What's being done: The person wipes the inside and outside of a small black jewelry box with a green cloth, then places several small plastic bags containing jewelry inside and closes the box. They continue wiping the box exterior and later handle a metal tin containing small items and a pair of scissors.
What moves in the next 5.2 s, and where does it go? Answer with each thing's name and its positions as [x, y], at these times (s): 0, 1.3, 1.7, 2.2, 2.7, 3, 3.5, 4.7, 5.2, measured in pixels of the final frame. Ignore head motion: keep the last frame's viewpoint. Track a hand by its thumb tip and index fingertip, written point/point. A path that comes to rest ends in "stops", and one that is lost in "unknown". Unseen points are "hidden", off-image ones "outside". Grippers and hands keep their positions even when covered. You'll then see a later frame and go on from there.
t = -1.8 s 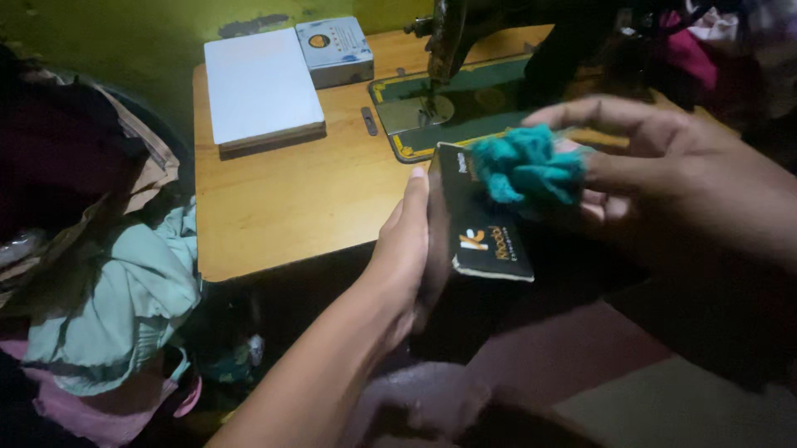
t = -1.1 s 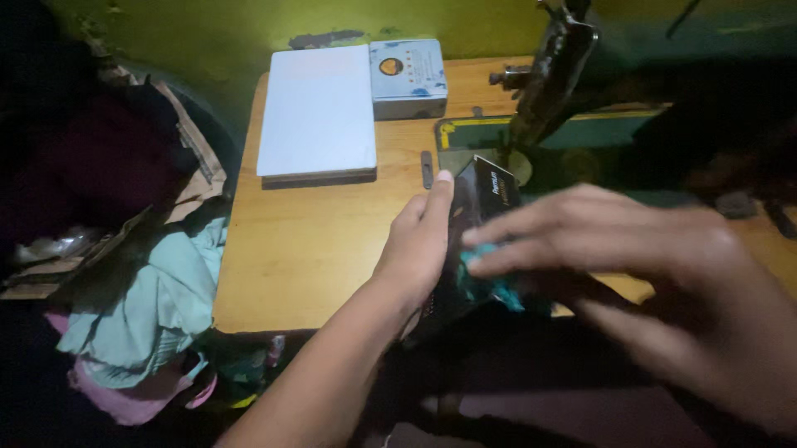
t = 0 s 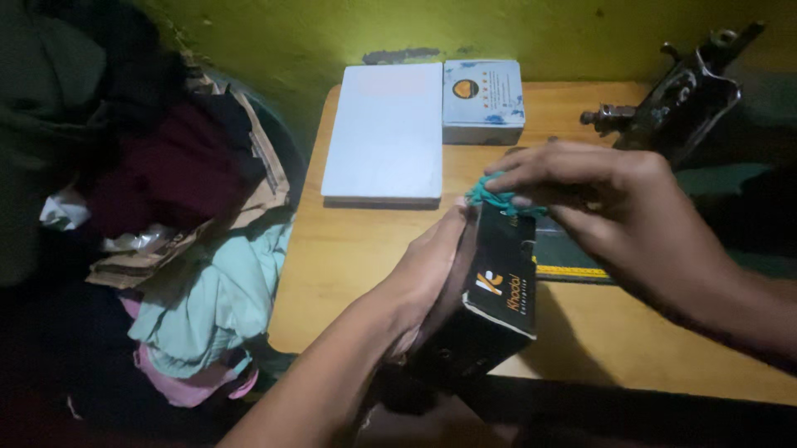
small black jewelry box: [483, 289] [367, 298] [376, 282] [374, 267] [426, 298] [398, 286] [490, 311] [452, 280] [504, 282]
green cloth: [501, 197] [524, 294] [502, 261] [494, 269] [461, 232] [461, 264] [527, 236] [506, 241] [535, 219]
left hand: [458, 199]/[502, 219] [322, 262]/[289, 288] [376, 254]/[268, 225] [364, 324]/[412, 216] [437, 347]/[427, 209] [422, 317]/[392, 203] [509, 365]/[487, 221] [485, 323]/[451, 188] [513, 347]/[512, 188]
right hand: [537, 210]/[496, 187] [542, 282]/[527, 273] [528, 256]/[503, 246] [513, 256]/[498, 253] [464, 234]/[456, 218] [469, 267]/[457, 249] [539, 238]/[526, 230] [534, 254]/[501, 227] [555, 231]/[530, 200]

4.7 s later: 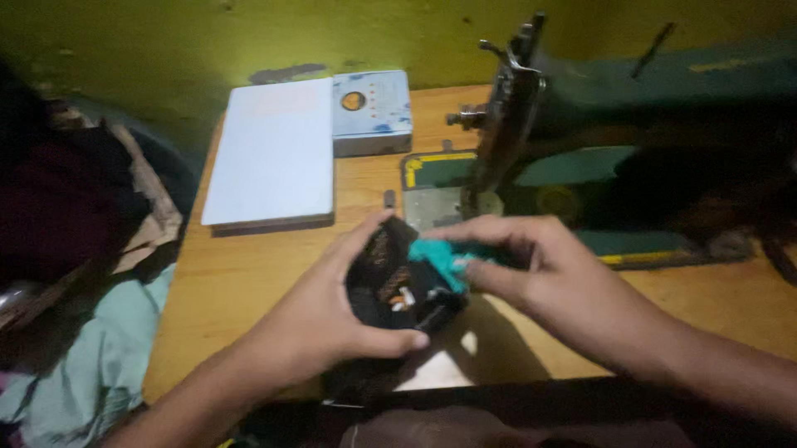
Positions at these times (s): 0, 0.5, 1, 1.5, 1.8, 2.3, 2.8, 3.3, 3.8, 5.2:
small black jewelry box: [391, 305] [434, 302] [419, 303] [375, 301] [341, 295] [366, 293] [392, 290] [364, 266] [388, 284] [389, 320]
green cloth: [438, 261] [466, 238] [460, 257] [468, 307] [476, 279] [485, 266] [445, 227] [390, 252] [405, 258] [428, 239]
left hand: [420, 345]/[388, 214] [444, 367]/[437, 210] [429, 361]/[412, 216] [412, 331]/[342, 222] [393, 280]/[281, 229] [401, 383]/[389, 228] [395, 356]/[388, 208] [373, 303]/[336, 181] [391, 341]/[366, 187] [353, 313]/[407, 235]
right hand: [464, 272]/[434, 248] [483, 248]/[462, 220] [472, 260]/[442, 235] [484, 297]/[443, 273] [499, 268]/[476, 273] [504, 255]/[477, 267] [458, 222]/[447, 196] [407, 260]/[377, 237] [433, 281]/[392, 249] [433, 237]/[405, 228]

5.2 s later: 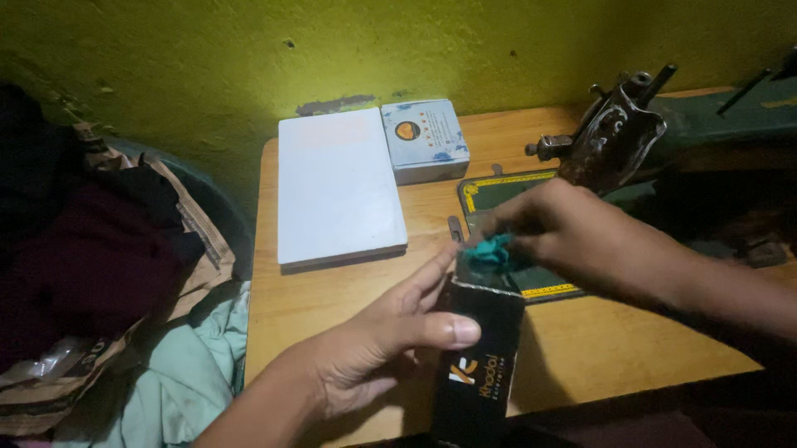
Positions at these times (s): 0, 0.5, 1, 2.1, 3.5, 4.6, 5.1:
small black jewelry box: [481, 339] [436, 292] [422, 299] [438, 298] [387, 299] [362, 291] [407, 297]
green cloth: [491, 253] [507, 245] [453, 291] [443, 255] [415, 283] [398, 310] [434, 320]
left hand: [473, 336]/[470, 250] [364, 244]/[458, 271] [344, 258]/[434, 277] [365, 239]/[463, 271] [312, 246]/[412, 268] [296, 234]/[388, 265] [336, 246]/[432, 272]
right hand: [498, 250]/[462, 242] [512, 226]/[487, 232] [489, 332]/[425, 285] [474, 289]/[411, 241] [446, 330]/[379, 274] [443, 345]/[361, 303] [465, 360]/[395, 320]

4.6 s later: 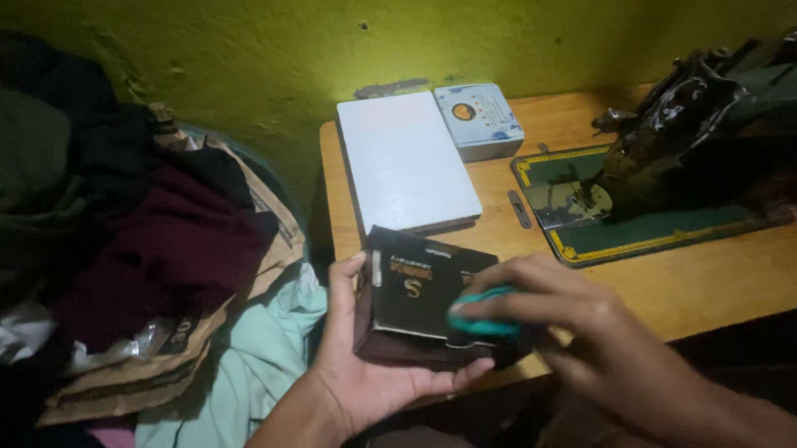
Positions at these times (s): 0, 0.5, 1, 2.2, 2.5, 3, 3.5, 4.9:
small black jewelry box: [433, 299] [489, 300] [532, 288] [540, 275] [558, 304] [556, 276] [513, 301] [494, 301]
green cloth: [483, 315] [526, 322] [532, 237] [578, 246] [583, 240] [587, 217] [588, 239] [482, 292]
left hand: [357, 246]/[455, 271] [402, 255]/[497, 273] [437, 240]/[538, 261] [475, 198]/[544, 268] [512, 202]/[569, 280] [532, 199]/[565, 278] [476, 391]/[514, 236] [478, 337]/[443, 276]
right hand: [528, 345]/[451, 312] [552, 357]/[492, 326] [552, 268]/[502, 230] [600, 286]/[555, 224] [586, 306]/[561, 230] [601, 248]/[564, 199] [594, 251]/[575, 221] [517, 337]/[457, 302]

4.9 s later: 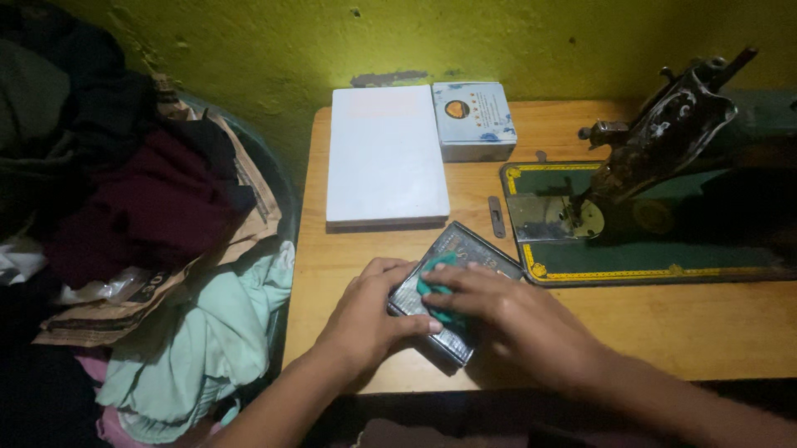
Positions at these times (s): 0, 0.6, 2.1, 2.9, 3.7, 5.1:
small black jewelry box: [451, 296] [446, 301] [519, 128] [514, 104] [527, 112] [527, 112]
green cloth: [441, 286] [563, 261] [637, 296] [637, 296] [549, 231] [452, 173]
left hand: [436, 331]/[419, 267] [420, 309]/[413, 277] [451, 187]/[448, 174] [506, 147]/[486, 129] [577, 237]/[566, 197] [457, 192]/[488, 169]
right hand: [477, 338]/[417, 292] [593, 298]/[564, 237] [558, 154]/[557, 170] [549, 163]/[565, 148] [565, 224]/[567, 219] [583, 228]/[573, 226]

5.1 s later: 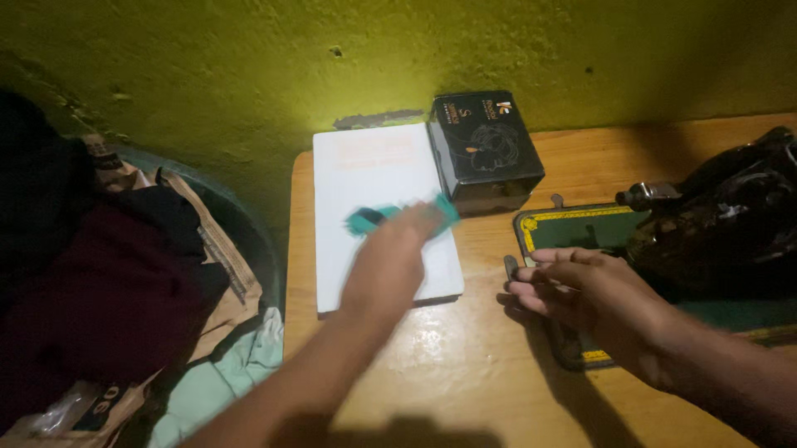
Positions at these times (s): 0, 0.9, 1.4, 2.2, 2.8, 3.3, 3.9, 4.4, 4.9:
green cloth: [401, 218] [534, 284] outside [524, 427] [743, 424] outside outside outside outside
left hand: [410, 235]/[444, 209] [353, 339]/[366, 318] [285, 362]/[304, 334] [458, 389]/[459, 360] [732, 359]/[743, 365] outside outside unknown
right hand: [550, 268]/[542, 261] [514, 307]/[552, 255] outside/[380, 441] outside/[509, 407] [753, 427]/[772, 396] outside outside unknown

